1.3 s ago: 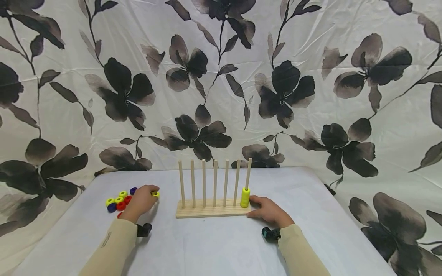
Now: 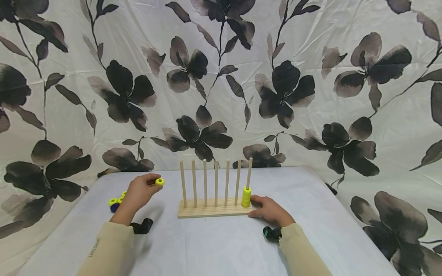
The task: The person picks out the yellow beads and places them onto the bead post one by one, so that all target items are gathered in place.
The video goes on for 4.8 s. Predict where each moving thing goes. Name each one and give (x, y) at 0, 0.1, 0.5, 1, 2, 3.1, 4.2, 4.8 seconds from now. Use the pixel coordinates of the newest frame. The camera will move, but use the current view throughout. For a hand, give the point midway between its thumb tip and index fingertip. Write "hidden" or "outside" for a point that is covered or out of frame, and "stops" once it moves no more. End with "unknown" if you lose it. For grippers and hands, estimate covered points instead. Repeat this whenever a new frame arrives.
yellow bead: (160, 182) (159, 180) (160, 177) (166, 166) (179, 158) (204, 153) (225, 153) (234, 154)
left hand: (156, 181) (156, 179) (156, 174) (161, 166) (174, 156) (199, 152) (219, 154) (228, 154)

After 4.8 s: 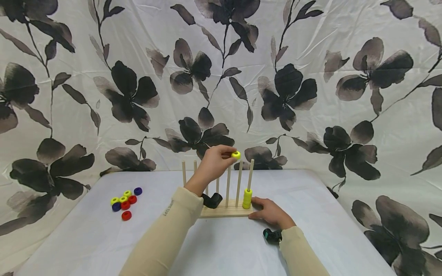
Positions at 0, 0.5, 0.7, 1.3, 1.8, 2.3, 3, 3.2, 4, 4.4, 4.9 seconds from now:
yellow bead: (236, 155) (243, 155) (246, 155) (251, 156) (253, 157) (253, 159) (249, 187) stops
left hand: (230, 155) (237, 155) (240, 155) (246, 156) (246, 157) (246, 158) (240, 154) (235, 152) (201, 149) (187, 149) (173, 153)

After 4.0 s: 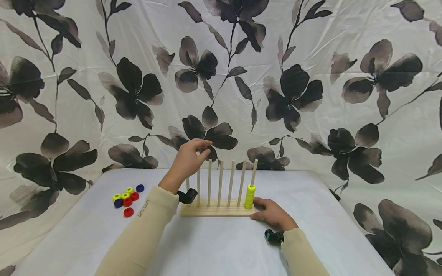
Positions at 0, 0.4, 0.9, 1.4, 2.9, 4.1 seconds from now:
left hand: (206, 147) (191, 148) (177, 151) (165, 157) (132, 172) (116, 191)

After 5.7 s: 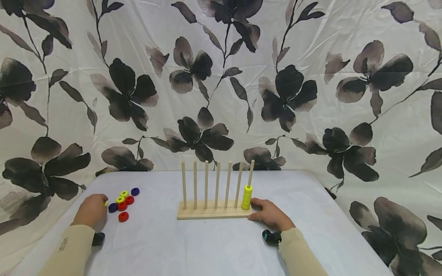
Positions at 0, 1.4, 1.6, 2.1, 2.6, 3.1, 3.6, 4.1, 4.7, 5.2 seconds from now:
yellow bead: (106, 204) (130, 183) (135, 180) (146, 176) (156, 173) (164, 167) (173, 160) (184, 156) (199, 155) (212, 155)
left hand: (102, 203) (129, 184) (134, 181) (143, 175) (153, 172) (160, 167) (169, 159) (179, 156) (194, 155) (207, 154)

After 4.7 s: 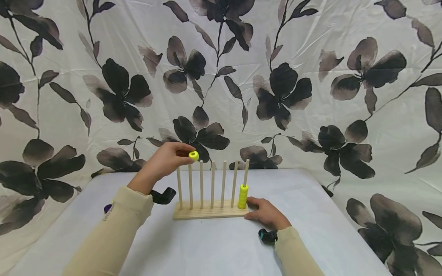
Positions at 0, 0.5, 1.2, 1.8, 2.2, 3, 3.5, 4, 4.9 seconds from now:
yellow bead: (193, 156) (206, 155) (222, 153) (235, 154) (241, 155) (248, 157) (248, 158) (245, 183) (245, 183)
left hand: (188, 156) (202, 154) (218, 153) (229, 153) (236, 154) (241, 156) (242, 157) (240, 157) (216, 149)

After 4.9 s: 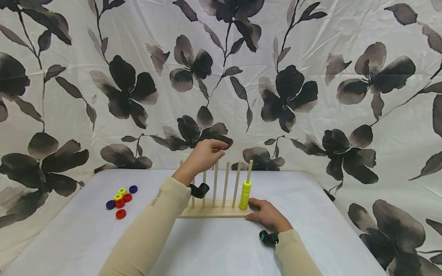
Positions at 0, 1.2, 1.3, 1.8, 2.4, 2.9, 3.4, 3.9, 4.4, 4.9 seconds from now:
left hand: (220, 149) (168, 150) (164, 151) (147, 158) (134, 169) (127, 177) (118, 187) (114, 194) (113, 199) (113, 200)

